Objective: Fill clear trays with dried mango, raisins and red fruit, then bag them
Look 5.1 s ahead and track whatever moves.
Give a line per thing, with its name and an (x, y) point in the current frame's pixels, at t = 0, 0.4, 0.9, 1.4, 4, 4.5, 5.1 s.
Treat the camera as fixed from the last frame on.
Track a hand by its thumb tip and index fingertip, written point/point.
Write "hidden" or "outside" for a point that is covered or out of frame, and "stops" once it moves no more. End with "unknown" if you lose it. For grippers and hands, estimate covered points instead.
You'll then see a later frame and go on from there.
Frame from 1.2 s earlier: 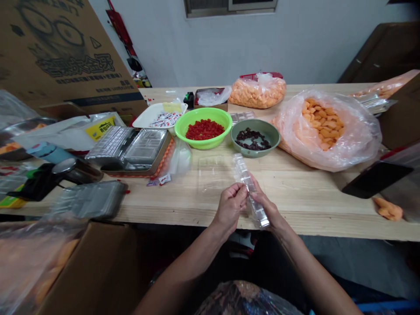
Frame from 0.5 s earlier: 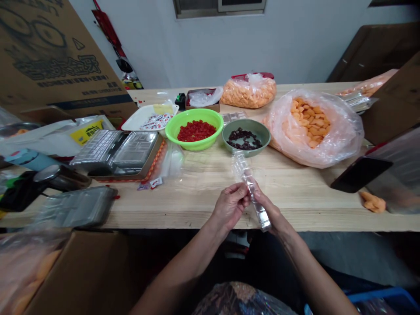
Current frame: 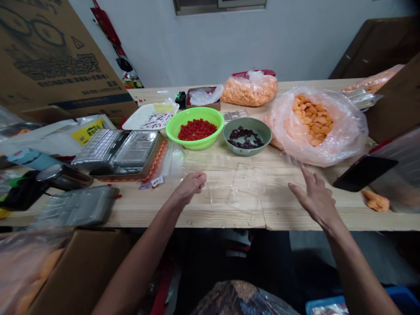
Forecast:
clear plastic tray: (200, 171) (196, 179) (190, 189) stops
clear plastic tray: (220, 186) (219, 187) (221, 192) (231, 188) (176, 188) stops
clear plastic tray: (248, 186) (244, 187) (258, 187) stops
clear plastic tray: (299, 179) (300, 190) (300, 190) (303, 186) (261, 193) stops
bundle of clear plastic bags: (172, 160) (172, 160) (172, 160) (172, 160) (163, 160) (169, 156) (166, 159)
left hand: (213, 177)/(207, 183) (215, 196)/(213, 176) (219, 212)/(219, 189) (229, 215)/(229, 199) (155, 157)/(157, 156) (166, 170)/(166, 159) (207, 187)/(203, 176)
right hand: (289, 183)/(300, 169) (246, 202)/(250, 181) (275, 205)/(258, 181) (293, 186)/(293, 177) unknown

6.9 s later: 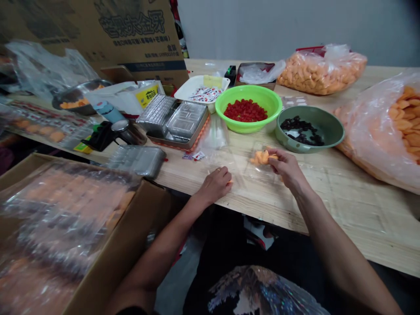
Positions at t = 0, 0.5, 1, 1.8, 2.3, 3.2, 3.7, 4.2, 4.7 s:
portion of dried mango slices: (228, 184) (223, 185) (227, 184) (226, 185) (215, 182) stops
portion of dried mango slices: (261, 157) (249, 162) (258, 176) (289, 176) (255, 169) (263, 177) (257, 177) (259, 179) (260, 169)
portion of dried mango slices: (273, 155) (275, 156) (275, 156) (275, 156) (275, 156) (275, 156) (275, 156) (275, 155) (373, 174)
left hand: (228, 182)/(229, 183) (243, 164)/(243, 157) (226, 181)/(232, 179) (223, 185)/(225, 184) (254, 170)/(253, 165) (259, 177)/(255, 175) (253, 171)/(253, 175) (257, 181)/(265, 177) (266, 146)/(271, 145)
right hand: (268, 159)/(264, 154) (259, 163)/(255, 160) (258, 176)/(255, 175) (246, 197)/(233, 182) (280, 180)/(273, 166) (275, 181)/(273, 181) (272, 190)/(261, 188) (281, 159)/(274, 155) (363, 178)/(355, 176)

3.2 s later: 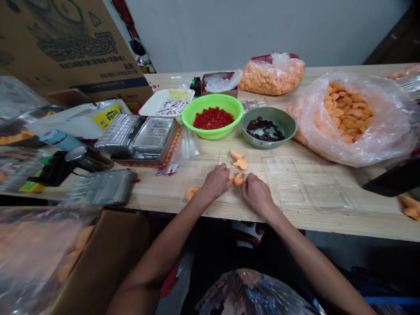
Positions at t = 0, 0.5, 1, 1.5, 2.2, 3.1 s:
portion of dried mango slices: (239, 160) (239, 160) (240, 157) (314, 161) (307, 192) (303, 188)
left hand: (231, 180)/(228, 179) (225, 176)/(226, 179) (230, 185)/(237, 179) (234, 150)/(238, 148) (292, 190)/(288, 191) (278, 191)/(280, 191)
right hand: (245, 181)/(245, 182) (243, 191)/(234, 191) (247, 160)/(242, 157) (308, 165)/(304, 164) (304, 196)/(301, 193) (299, 204)/(286, 194)

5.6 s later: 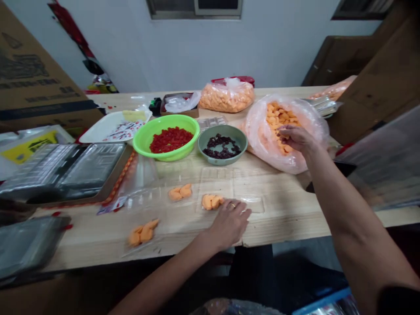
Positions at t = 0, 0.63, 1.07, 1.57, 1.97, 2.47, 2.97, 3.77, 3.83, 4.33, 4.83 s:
clear plastic tray: (179, 181) (179, 181) (179, 181) (179, 181) (179, 181) (179, 181) (179, 181) (179, 181) (179, 181) (179, 184) (182, 208)
clear plastic tray: (249, 192) (253, 194) (253, 194) (256, 195) (254, 193) (250, 188) (249, 187) (250, 199) (250, 201) (256, 196) (256, 196)
portion of dried mango slices: (180, 192) (180, 192) (180, 192) (180, 192) (180, 192) (180, 192) (180, 192) (180, 192) (180, 192) (185, 193) (191, 220)
portion of dried mango slices: (283, 134) (239, 185) (248, 203) (265, 189) (255, 200) (252, 198) (255, 199) (256, 215) (256, 215) (258, 210) (258, 210)
left hand: (248, 220)/(254, 213) (242, 191)/(240, 184) (246, 205)/(250, 205) (248, 202)/(248, 206) (245, 205)/(248, 208) (243, 203)/(247, 205) (244, 203)/(247, 204) (242, 218)/(246, 213) (237, 215)/(241, 212) (182, 175)/(184, 173) (193, 201)/(192, 187)
right hand: (279, 132)/(281, 132) (273, 148)/(273, 146) (287, 138)/(287, 135) (269, 189)/(269, 187) (271, 208)/(266, 209) (266, 212)/(254, 208) unknown

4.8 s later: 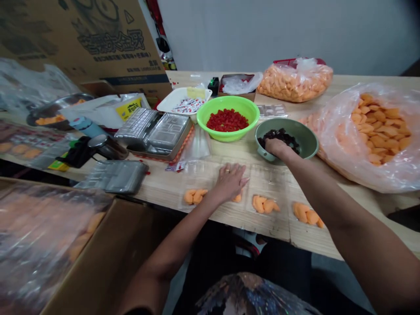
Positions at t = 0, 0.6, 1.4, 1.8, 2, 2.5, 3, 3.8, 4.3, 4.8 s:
clear plastic tray: (232, 184) (235, 194) stops
portion of dried mango slices: (237, 197) (235, 209) stops
handful of dark raisins: hidden (273, 144) (285, 170) (315, 180) (293, 173) (328, 174) (325, 179) (287, 186) (313, 179) (271, 180)
left hand: (248, 180)/(246, 168) (227, 187)/(224, 175) (285, 177)/(288, 173) (265, 171)/(267, 170) (272, 173)/(273, 174) (281, 175)/(280, 178) (277, 174)/(279, 173) (281, 187)/(282, 189) (266, 170)/(261, 170) (238, 179)/(240, 180)
right hand: (263, 151)/(264, 146) (270, 151)/(268, 148) (288, 173)/(290, 171) (306, 178)/(309, 175) (288, 175)/(285, 174) (322, 173)/(318, 167) (329, 184)/(313, 177) (299, 193)/(290, 187) (321, 186)/(311, 180) (276, 182)/(271, 180)

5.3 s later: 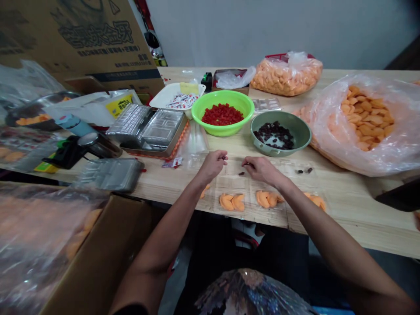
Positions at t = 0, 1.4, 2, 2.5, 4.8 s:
handful of dark raisins: (244, 164) hidden (208, 165) (184, 170) (184, 170)
left hand: (224, 161)/(229, 155) (199, 164)/(205, 165) (182, 160)/(189, 157) (187, 167)/(192, 168) (189, 156)/(194, 155)
right hand: (247, 167)/(242, 168) (228, 151)/(229, 148) (221, 168)/(218, 164) (215, 152)/(209, 150) (209, 119)/(209, 116)

